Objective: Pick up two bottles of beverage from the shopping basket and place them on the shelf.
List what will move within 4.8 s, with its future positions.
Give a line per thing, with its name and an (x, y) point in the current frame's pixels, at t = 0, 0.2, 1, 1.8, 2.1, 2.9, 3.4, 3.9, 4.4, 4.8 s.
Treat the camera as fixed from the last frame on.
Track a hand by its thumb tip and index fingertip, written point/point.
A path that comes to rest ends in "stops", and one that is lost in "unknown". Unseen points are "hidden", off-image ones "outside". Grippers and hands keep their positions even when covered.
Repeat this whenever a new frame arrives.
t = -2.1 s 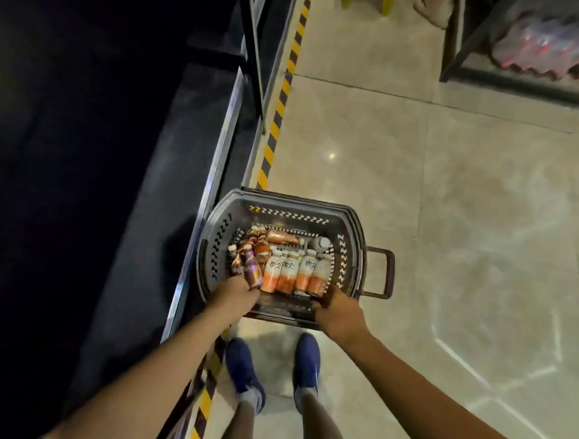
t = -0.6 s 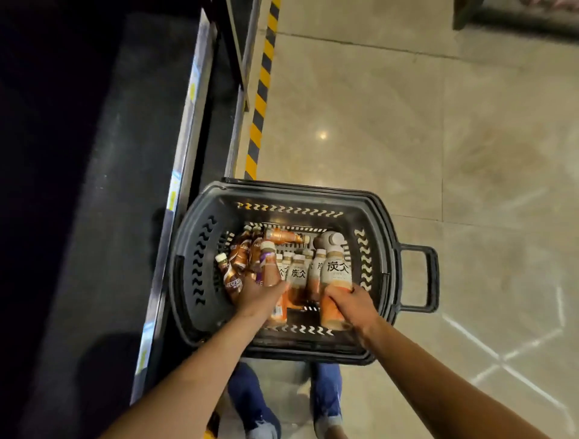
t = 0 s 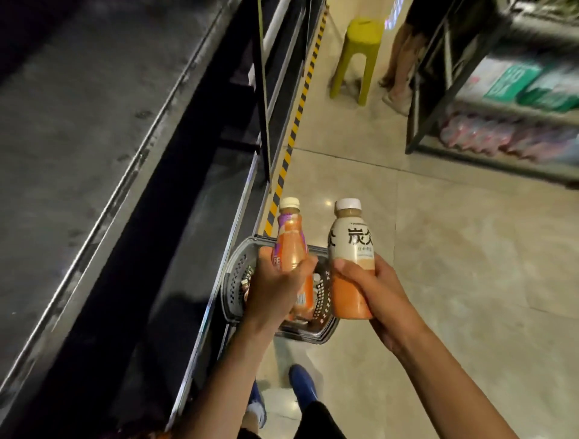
purple-label Nescafe bottle: (293, 259) (252, 269) hidden hidden hidden hidden hidden hidden hidden hidden
white and orange Tanbing coffee bottle: (351, 259) (333, 265) hidden hidden hidden hidden hidden hidden hidden hidden
left hand: (314, 256)/(294, 249) (284, 266)/(259, 269) unknown
right hand: (333, 263)/(339, 249) (311, 282)/(314, 247) unknown

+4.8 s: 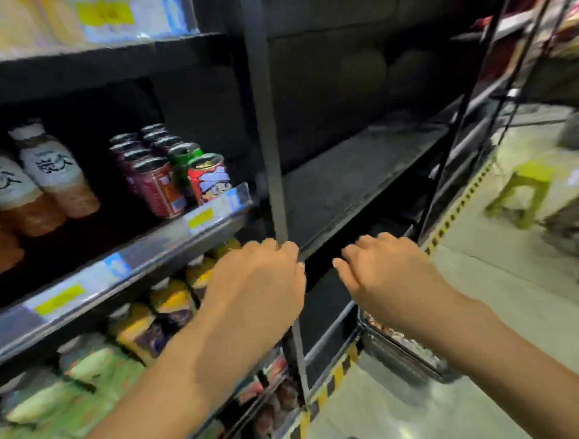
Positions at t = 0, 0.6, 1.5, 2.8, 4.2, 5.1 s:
brown Nescafe bottle: hidden hidden (411, 299) (418, 311) (390, 180) outside
white and orange Tanbing coffee bottle: hidden (423, 357) (423, 357) (439, 336) (447, 176) (13, 298)
left hand: (302, 263)/(286, 278) (449, 231)/(445, 237) (408, 304)/(404, 305) (429, 310)/(418, 309) (417, 168)/(399, 171) outside
right hand: (338, 255)/(356, 275) (506, 240)/(514, 247) (444, 329)/(449, 326) (436, 321)/(436, 332) (420, 166)/(422, 162) outside

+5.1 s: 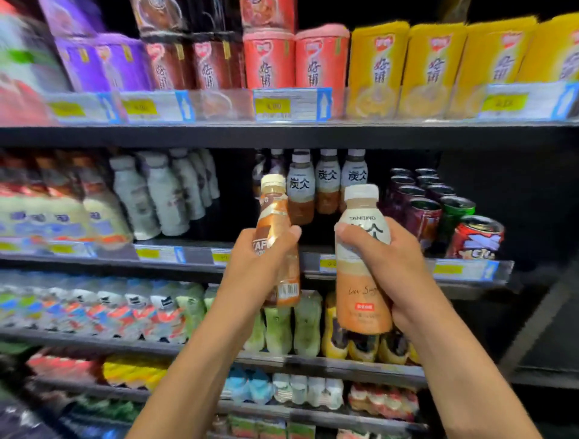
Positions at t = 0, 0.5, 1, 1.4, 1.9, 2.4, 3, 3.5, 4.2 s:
brown Nescafe bottle: (276, 241) (251, 191) (250, 185) (256, 179) (257, 177) (253, 177) hidden hidden hidden
white and orange Tanbing coffee bottle: (363, 260) (330, 196) (330, 194) (330, 191) (331, 189) (329, 189) hidden hidden hidden
left hand: (301, 226)/(286, 235) (267, 183)/(257, 188) (265, 191)/(249, 180) (269, 183)/(257, 177) (270, 181)/(258, 177) (263, 187)/(255, 187) (578, 382)/(544, 364) outside outside
right hand: (336, 227)/(346, 229) (310, 171)/(322, 171) (308, 188)/(323, 176) (308, 184)/(325, 173) (309, 183)/(327, 171) (322, 190)/(339, 191) outside outside outside

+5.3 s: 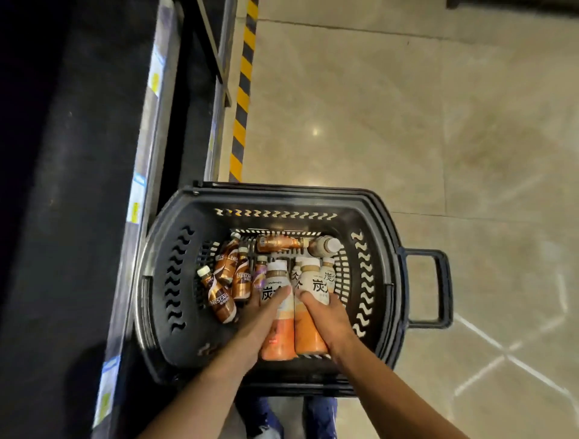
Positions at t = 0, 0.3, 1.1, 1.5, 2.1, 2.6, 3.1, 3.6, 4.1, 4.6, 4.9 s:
white and orange Tanbing coffee bottle: (278, 310) (287, 400) hidden hidden hidden hidden hidden hidden hidden hidden hidden
white and orange Tanbing coffee bottle: (310, 306) (462, 397) hidden hidden hidden hidden hidden hidden hidden hidden hidden
left hand: (289, 285)/(274, 286) (355, 358)/(289, 300) unknown

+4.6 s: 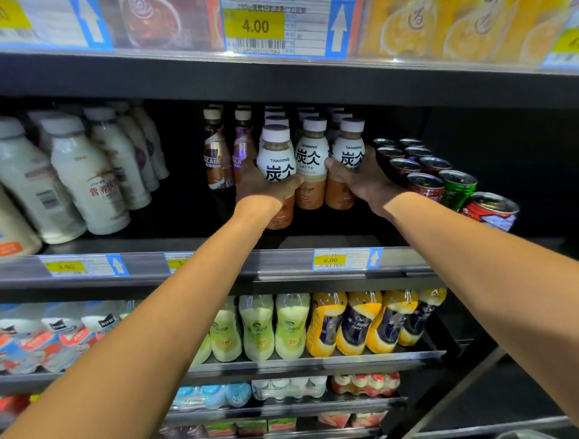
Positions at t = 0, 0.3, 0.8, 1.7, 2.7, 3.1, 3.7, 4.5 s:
left hand: (300, 174)/(265, 163) (303, 171)/(267, 165) (299, 164)/(252, 161) outside outside outside outside outside
right hand: (322, 158)/(347, 149) (324, 163)/(349, 151) (323, 156)/(351, 154) outside outside outside outside outside

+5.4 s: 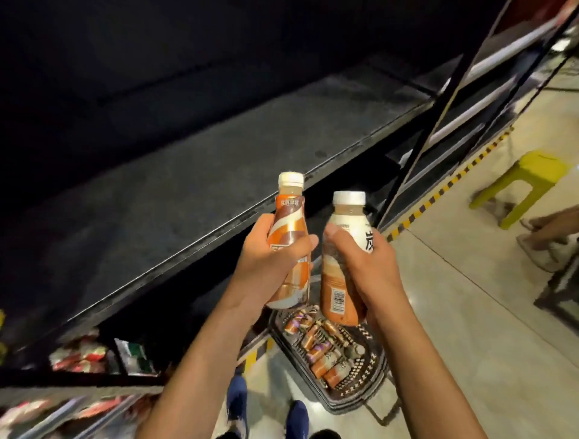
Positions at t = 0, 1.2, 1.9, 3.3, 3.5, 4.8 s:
brown Nescafe bottle: (289, 241) hidden hidden outside outside hidden

